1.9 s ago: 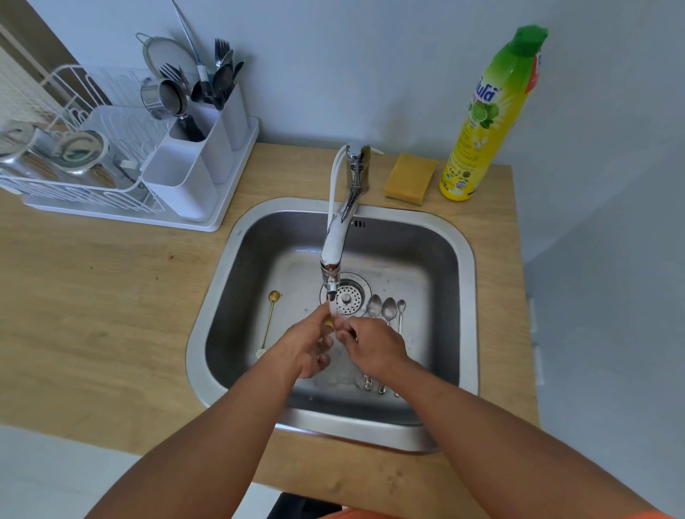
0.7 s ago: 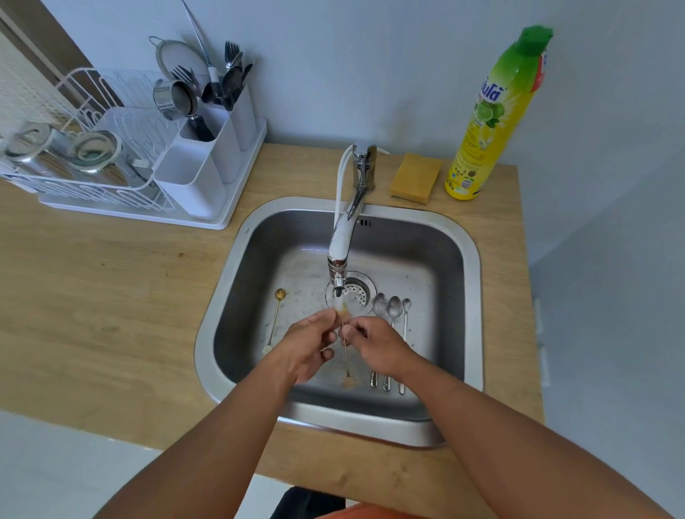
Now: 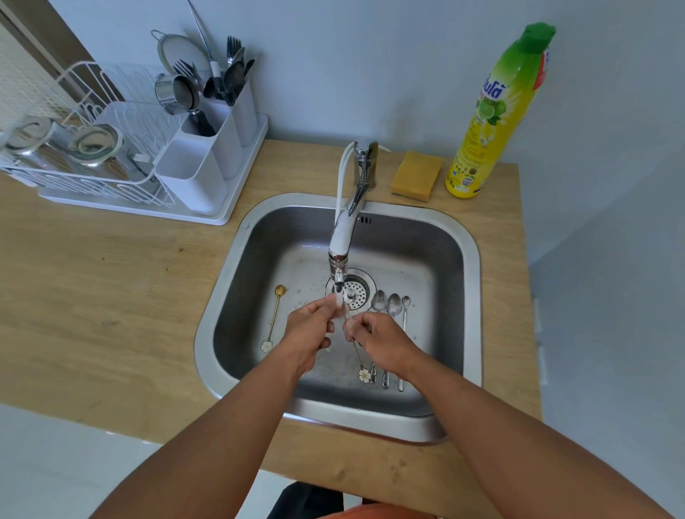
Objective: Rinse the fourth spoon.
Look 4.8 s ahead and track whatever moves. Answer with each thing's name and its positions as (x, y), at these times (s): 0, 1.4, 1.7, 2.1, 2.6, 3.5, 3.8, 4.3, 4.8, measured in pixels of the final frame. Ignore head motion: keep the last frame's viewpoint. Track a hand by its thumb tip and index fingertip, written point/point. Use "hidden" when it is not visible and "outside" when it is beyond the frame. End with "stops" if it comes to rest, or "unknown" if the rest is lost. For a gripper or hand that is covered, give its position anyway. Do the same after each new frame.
gold spoon with flower-shaped end: (354, 342) (341, 343) (356, 340) (402, 340) (407, 336) stops
gold spoon with flower-shaped end: (274, 318) (274, 318) (274, 318) (274, 318) (276, 327) (335, 331) (344, 338) (354, 338) (348, 338)
left hand: (335, 300)/(340, 304) (330, 292)/(333, 315) (297, 303)/(298, 314) (268, 315)/(270, 321) (282, 335)/(273, 333) (347, 328)/(337, 342) (330, 321)/(332, 319) (330, 308)/(348, 320) (333, 299)/(343, 310)
right hand: (348, 322)/(346, 337) (337, 328)/(338, 335) (359, 320)/(359, 332) (414, 335)/(406, 335) (418, 326)/(415, 322) (341, 324)/(337, 331) (342, 327)/(340, 335) (349, 327)/(350, 341) (343, 325)/(342, 336)

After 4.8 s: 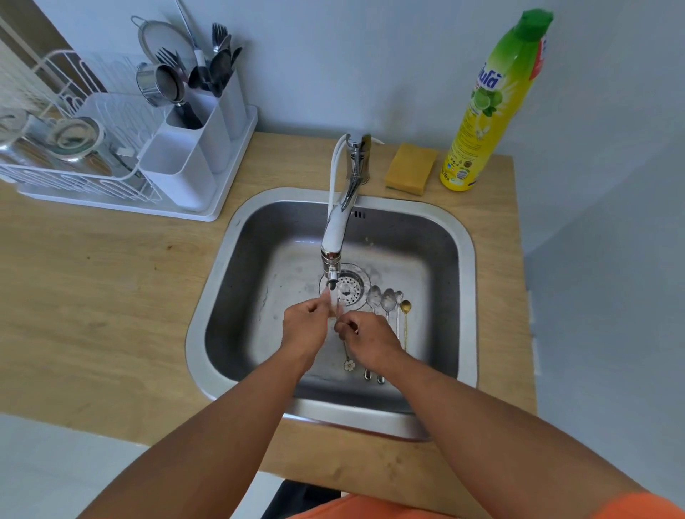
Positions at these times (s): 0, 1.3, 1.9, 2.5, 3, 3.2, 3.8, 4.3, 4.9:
gold spoon with flower-shaped end: (342, 337) (337, 332) (336, 329) (332, 332) (338, 315) (340, 316) (347, 334) (399, 329) (406, 337)
left hand: (327, 296)/(338, 307) (325, 287)/(328, 304) (335, 292)/(328, 295) (323, 290)/(324, 294) (335, 314)/(343, 319) (341, 323)/(343, 331) (342, 339)/(347, 349) (322, 346)/(321, 348) (315, 337)/(314, 339)
right hand: (338, 322)/(337, 333) (334, 320)/(329, 330) (333, 320)/(332, 327) (330, 321)/(328, 327) (336, 294)/(331, 298) (339, 298)/(334, 307) (351, 316)/(348, 327) (406, 320)/(404, 315) (418, 329)/(414, 330)

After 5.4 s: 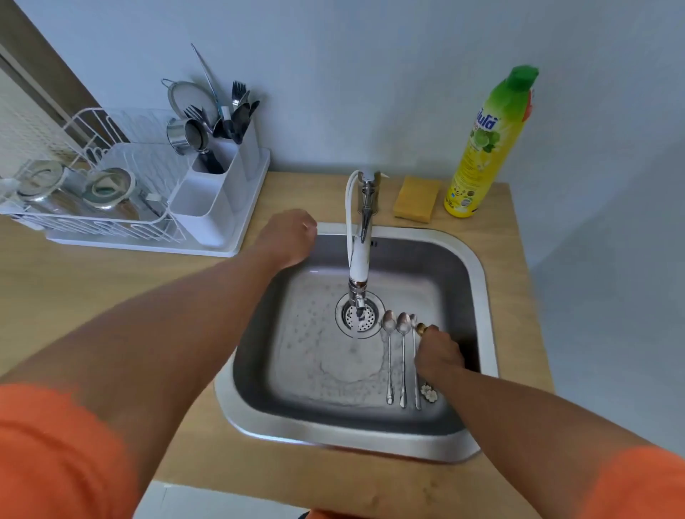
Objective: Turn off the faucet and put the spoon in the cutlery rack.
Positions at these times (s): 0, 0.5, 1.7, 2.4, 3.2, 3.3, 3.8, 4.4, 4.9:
long silver spoon: (390, 356) (390, 356) (390, 356) (350, 360) (150, 156) (159, 168) (184, 202) hidden hidden
long silver spoon: (404, 360) (404, 360) (404, 360) (402, 360) (311, 335) (294, 322) (228, 180) (199, 157) (213, 194)
left hand: (307, 229)/(311, 233) (346, 203)/(376, 186) (394, 346)/(384, 351) (349, 350)/(351, 358) (140, 144)/(143, 153) (149, 157)/(153, 170) (181, 209)/(181, 220) (205, 290)/(200, 287) (211, 298)/(208, 294)
right hand: (433, 349)/(430, 339) (410, 360)/(410, 360) (412, 358)/(415, 365) (404, 356)/(407, 356) (310, 334)/(317, 335) (292, 322)/(299, 321) (222, 190)/(226, 195) (192, 153)/(196, 163) (199, 179)/(221, 208)

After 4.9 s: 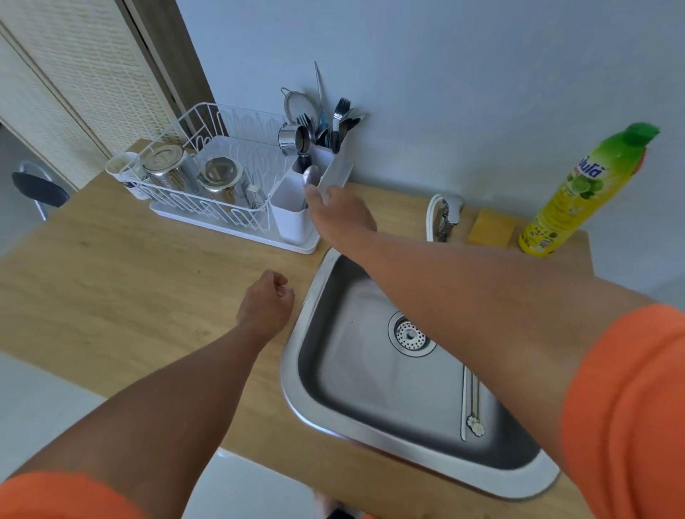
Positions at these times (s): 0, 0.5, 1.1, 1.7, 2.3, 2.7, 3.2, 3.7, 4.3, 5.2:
gold spoon with flower-shaped end: (472, 391) (472, 391) (472, 391) (472, 391) (472, 390) (464, 401) (401, 370) (356, 229) (312, 166) hidden
slim silver spoon with tiny bowl: (463, 394) (463, 394) (463, 394) (464, 388) (435, 384) (367, 293) (245, 164) (280, 190) hidden hidden
left hand: (287, 288)/(285, 284) (343, 295)/(346, 292) (448, 366)/(444, 369) (460, 380)/(454, 377) (439, 372)/(429, 379) (363, 287)/(359, 295) (245, 162)/(239, 168) (280, 191)/(274, 194) (290, 269)/(284, 271) (293, 291)/(291, 285)
right hand: (314, 179)/(319, 208) (381, 341)/(376, 348) (480, 385)/(481, 386) (470, 381)/(477, 386) (471, 386)/(474, 380) (465, 389)/(465, 391) (402, 360)/(396, 350) (350, 216)/(345, 217) (316, 161)/(310, 162) (421, 374)/(413, 373)

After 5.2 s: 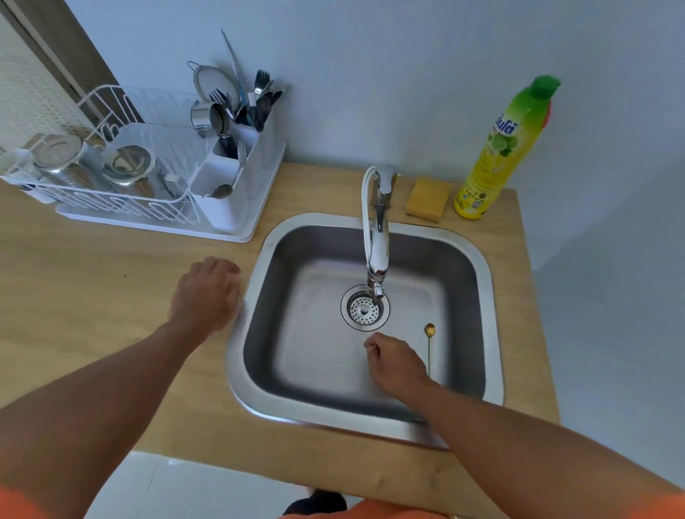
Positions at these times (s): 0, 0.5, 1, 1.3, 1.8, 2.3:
gold spoon with flower-shaped end: (429, 360) (429, 358) (413, 361) (354, 341) (256, 234) (215, 123)
left hand: (230, 283)/(228, 278) (227, 296)/(222, 268) stops
right hand: (372, 347)/(366, 347) (431, 364)/(436, 359) (415, 356)/(418, 364) (356, 337)/(356, 342) (259, 231)/(261, 240) (218, 115)/(222, 124)

